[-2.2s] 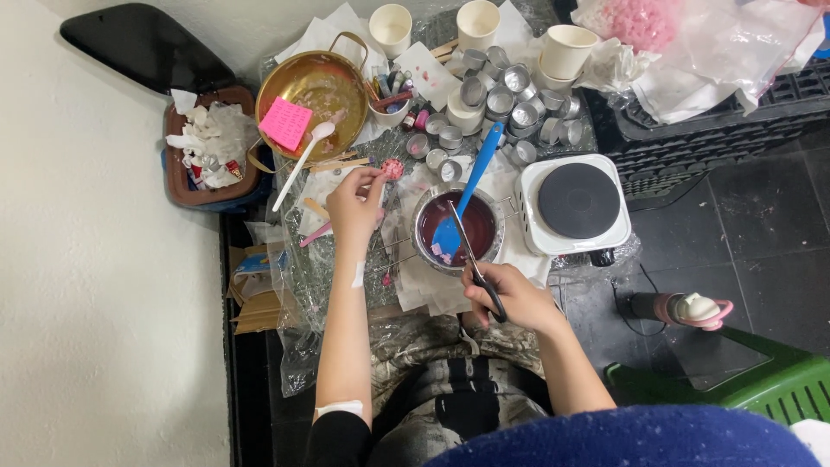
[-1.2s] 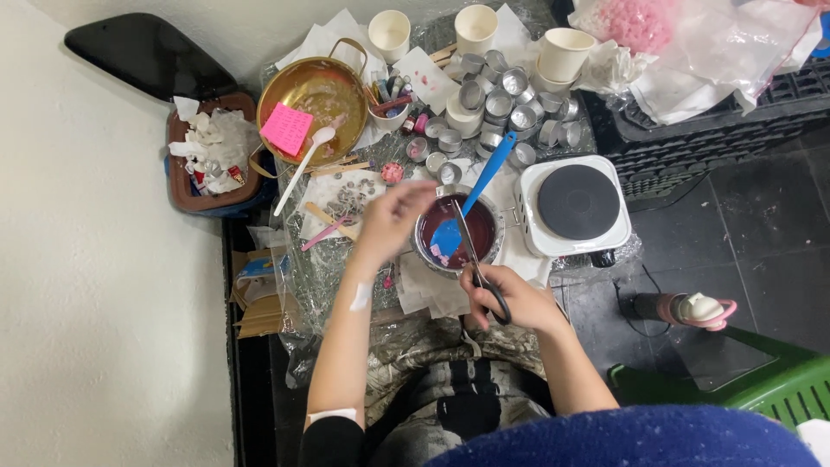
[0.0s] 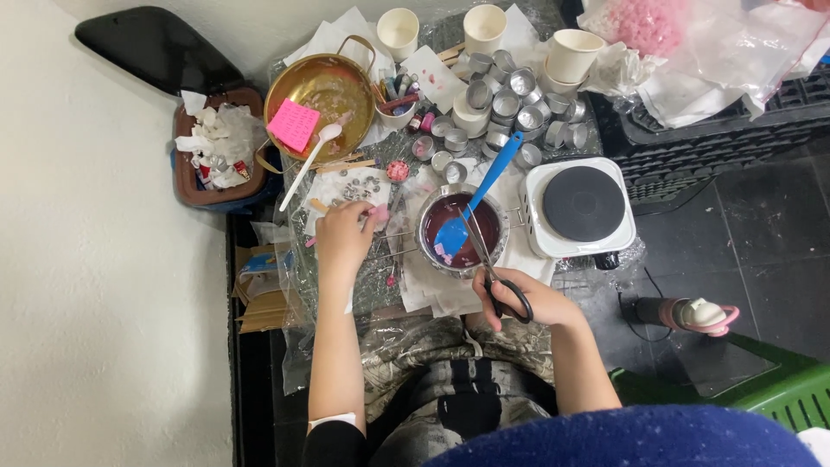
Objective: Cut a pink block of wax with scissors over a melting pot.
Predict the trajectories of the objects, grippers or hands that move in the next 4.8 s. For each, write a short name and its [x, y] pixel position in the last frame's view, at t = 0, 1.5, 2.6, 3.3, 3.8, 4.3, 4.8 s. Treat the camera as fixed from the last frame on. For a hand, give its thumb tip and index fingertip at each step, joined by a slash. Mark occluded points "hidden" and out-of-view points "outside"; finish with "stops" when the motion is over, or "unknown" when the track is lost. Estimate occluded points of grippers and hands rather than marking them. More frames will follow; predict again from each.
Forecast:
black-handled scissors: [489, 266] [513, 241] [463, 288] [464, 291] [478, 288] stops
flat pale pink wax block: [379, 215] [443, 249] [439, 236] [443, 237] [434, 249] [426, 251] [418, 234]
left hand: [375, 215]/[369, 210] [447, 246]/[421, 236] [439, 238]/[435, 225] [441, 240]/[435, 225] [440, 250]/[444, 234] [437, 256]/[440, 239] [425, 235]/[398, 202]
right hand: [492, 284]/[483, 299] [488, 257]/[484, 266] [444, 316]/[456, 307] [447, 313]/[459, 308] [469, 325]/[477, 316] stops

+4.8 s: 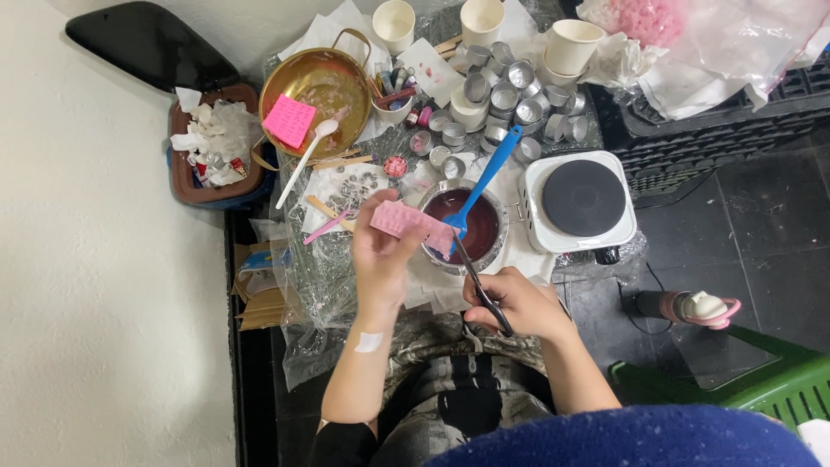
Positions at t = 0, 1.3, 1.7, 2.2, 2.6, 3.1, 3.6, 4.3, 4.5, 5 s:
black-handled scissors: [476, 284] [477, 289] [478, 292] [481, 294] [484, 299] [488, 300] [483, 278] [493, 294] stops
flat pale pink wax block: [414, 227] [439, 209] [445, 210] [453, 221] [462, 235] [465, 243] [458, 215] [469, 257] [471, 270] [448, 216]
left hand: [421, 228]/[393, 194] [446, 216]/[436, 187] [449, 218]/[440, 189] [454, 232]/[453, 202] [462, 251]/[465, 221] [468, 253]/[471, 231] [452, 251]/[441, 215] [446, 279]/[464, 247] [443, 285]/[463, 256] [419, 214]/[427, 205]
right hand: [464, 319]/[481, 308] [471, 327]/[485, 318] [485, 332]/[490, 323] [484, 334]/[496, 324] [499, 338]/[510, 329] [507, 336]/[512, 328] [493, 316]/[497, 310] [513, 330]/[519, 321] [514, 330]/[525, 322] [523, 331]/[519, 326]

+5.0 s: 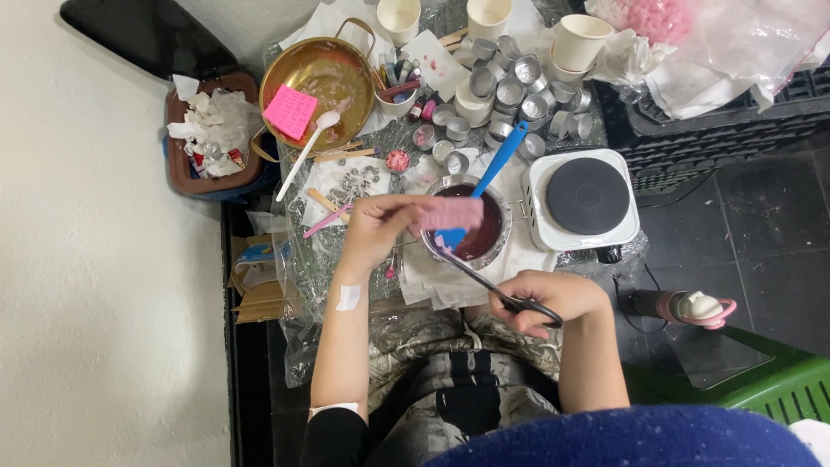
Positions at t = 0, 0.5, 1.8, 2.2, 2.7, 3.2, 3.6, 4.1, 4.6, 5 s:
black-handled scissors: [495, 289] [541, 213] [552, 211] [542, 214] [509, 260] [503, 247] [506, 245] [503, 248] [507, 245] [501, 272]
flat pale pink wax block: [450, 213] [492, 226] [503, 228] [494, 229] [467, 199] [448, 202] [452, 206] [448, 210] [441, 211] [428, 195]
left hand: [420, 211]/[429, 202] [434, 204]/[450, 202] [466, 232]/[479, 214] [468, 243]/[476, 224] [449, 229]/[455, 214] [432, 228]/[434, 207] [435, 233]/[437, 213] [430, 229]/[434, 218] [426, 212]/[429, 207] [427, 206]/[407, 187]
right hand: [524, 329]/[519, 324] [506, 228]/[499, 228] [517, 226]/[511, 230] [505, 228]/[503, 231] [476, 265]/[493, 246] [494, 263]/[498, 226] [500, 257]/[504, 221] [510, 259]/[500, 226] [506, 252]/[507, 219] [479, 296]/[480, 269]

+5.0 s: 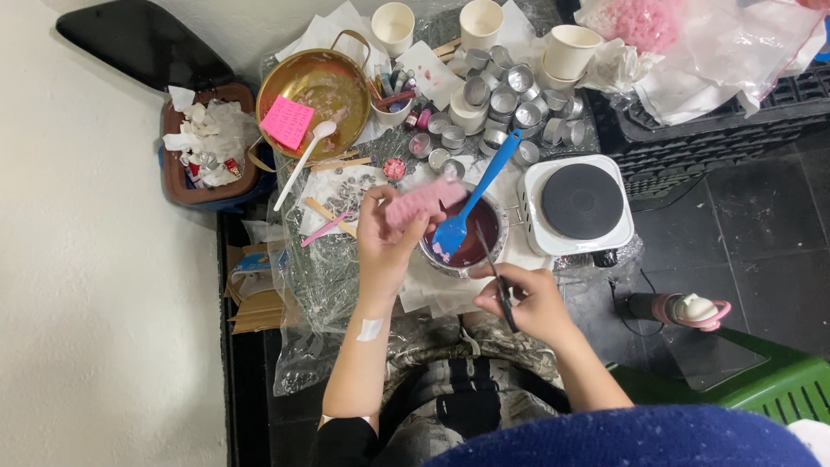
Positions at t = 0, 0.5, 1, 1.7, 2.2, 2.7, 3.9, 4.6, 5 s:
black-handled scissors: [497, 278] [479, 281] [481, 284] [484, 287] [490, 293] [491, 297] [508, 309] [498, 299] [495, 299]
flat pale pink wax block: [423, 204] [448, 216] [454, 221] [451, 227] [452, 233] [452, 237] [467, 259] [474, 244] [473, 247]
left hand: [422, 214]/[402, 196] [448, 233]/[438, 222] [451, 238]/[440, 222] [442, 236]/[444, 227] [446, 245]/[452, 233] [450, 247]/[453, 242] [454, 271]/[455, 267] [454, 259]/[454, 236] [452, 260]/[454, 238]
right hand: [475, 302]/[476, 275] [461, 309]/[471, 302] [463, 317]/[479, 313] [472, 324]/[489, 319] [483, 334]/[494, 321] [490, 338]/[501, 325] [528, 352]/[531, 341] [497, 339]/[509, 327] [499, 342]/[502, 330]

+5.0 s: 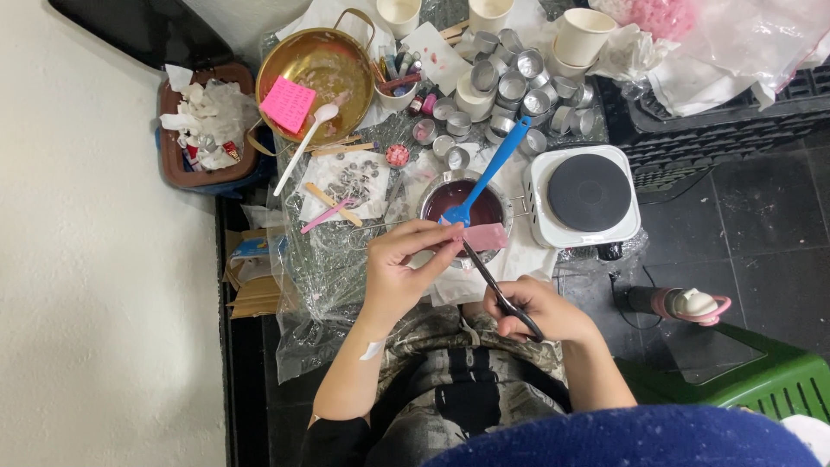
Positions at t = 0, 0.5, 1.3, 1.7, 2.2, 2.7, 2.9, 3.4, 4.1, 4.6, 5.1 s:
black-handled scissors: [497, 289] [503, 292] [512, 294] [499, 290] [477, 287] [439, 281] [435, 278] [439, 278] [478, 262] stops
flat pale pink wax block: [477, 236] [471, 249] [465, 250] [471, 238] [450, 237] [401, 237] [397, 230] [391, 204] stops
left hand: [456, 249]/[458, 226] [451, 255]/[461, 234] [456, 264]/[459, 245] [463, 253]/[464, 233] [445, 252]/[439, 237] [390, 249]/[386, 234] [386, 238]/[383, 224] [391, 172]/[387, 161] [390, 177]/[380, 146] [386, 198]/[373, 179] [381, 168]/[377, 160]
right hand: [500, 333]/[503, 321] [514, 336]/[516, 322] [520, 341]/[528, 320] [495, 334]/[503, 317] [472, 332]/[479, 318] [436, 319]/[453, 311] [427, 310]/[442, 308] [427, 301]/[436, 303] [466, 287]/[472, 293] stops

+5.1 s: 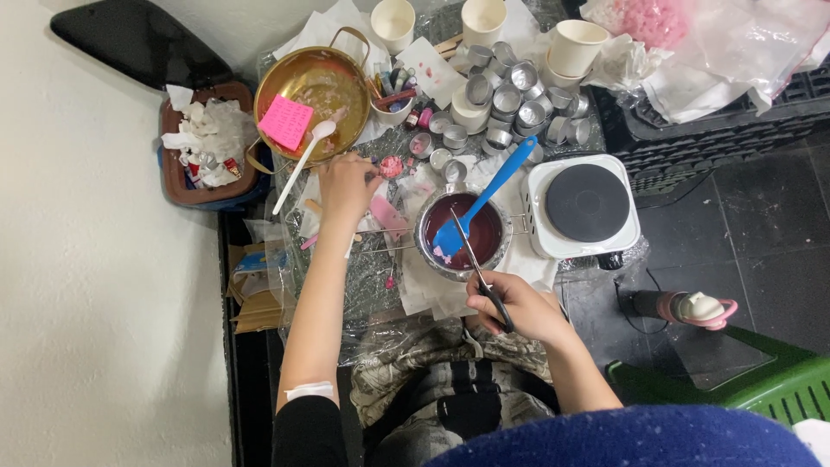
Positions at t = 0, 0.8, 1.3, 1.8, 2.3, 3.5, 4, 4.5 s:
black-handled scissors: [480, 276] [479, 268] [479, 265] [481, 267] [481, 267] [484, 271] [483, 273] [497, 232]
flat pale pink wax block: [388, 217] [388, 217] [388, 217] [388, 217] [388, 217] hidden [386, 220] [432, 221]
left hand: [380, 181]/[376, 173] [412, 178]/[406, 163] [411, 173]/[409, 168] [406, 174]/[405, 169] [411, 158]/[408, 157] [431, 193]/[436, 188] [378, 220]/[383, 207] [423, 231]/[411, 231]
right hand: [468, 300]/[473, 305] [467, 292]/[475, 298] [467, 290]/[479, 296] [468, 291]/[480, 298] [468, 292]/[478, 297] [471, 295]/[481, 301] [469, 298]/[479, 304] [477, 248]/[467, 230]

